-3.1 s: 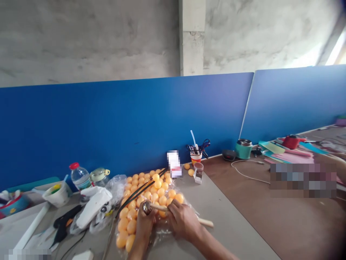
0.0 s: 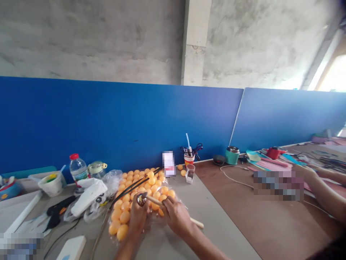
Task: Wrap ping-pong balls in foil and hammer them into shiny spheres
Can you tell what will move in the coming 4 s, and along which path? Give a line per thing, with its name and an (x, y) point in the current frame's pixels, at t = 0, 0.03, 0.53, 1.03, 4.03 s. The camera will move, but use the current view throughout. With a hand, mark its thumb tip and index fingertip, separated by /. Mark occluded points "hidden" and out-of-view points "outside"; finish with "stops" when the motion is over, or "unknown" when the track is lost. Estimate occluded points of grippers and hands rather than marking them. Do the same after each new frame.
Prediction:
left hand: (149, 197)/(145, 193) (150, 198)/(145, 194) (150, 203)/(147, 196) stops
right hand: (164, 204)/(163, 208) (164, 205)/(164, 209) (167, 210)/(166, 213) (166, 211)/(165, 214) (164, 212)/(165, 215)

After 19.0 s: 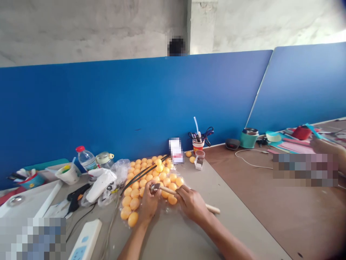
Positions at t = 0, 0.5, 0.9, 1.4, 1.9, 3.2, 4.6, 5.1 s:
wooden-handled hammer: (187, 199) (190, 196) (187, 198) (186, 199) (186, 199) (188, 197) (195, 190) (198, 189)
right hand: (178, 193)/(178, 198) (182, 189)/(179, 191) (179, 193)/(177, 196) (178, 193)/(177, 198) (178, 193)/(177, 197) (179, 192)/(177, 197) (185, 183)/(184, 184) (187, 181)/(187, 183)

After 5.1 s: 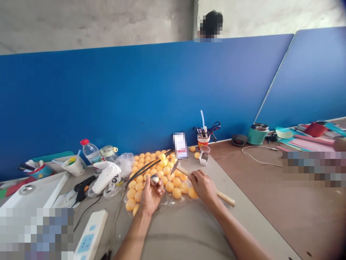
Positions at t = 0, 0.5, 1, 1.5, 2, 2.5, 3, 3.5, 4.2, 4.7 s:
foil-wrapped ping-pong ball: (155, 181) (152, 179) (153, 180) (154, 181) (153, 181) (151, 181) (150, 181) (149, 181) (144, 179) (146, 179)
left hand: (150, 175)/(156, 180) (148, 175)/(154, 181) (150, 175)/(154, 181) (149, 175)/(156, 177) (149, 175)/(155, 179) (148, 175)/(152, 182) (146, 176)/(152, 181) (142, 176)/(149, 179) (138, 175)/(145, 178) (138, 175)/(146, 176)
right hand: (191, 176)/(191, 178) (193, 175)/(194, 177) (194, 176)/(194, 178) (196, 178)/(193, 178) (181, 191)/(176, 189) (172, 204)/(167, 207) (163, 191)/(163, 194) (161, 195)/(161, 198) (161, 214)/(160, 219) (158, 205)/(156, 207)

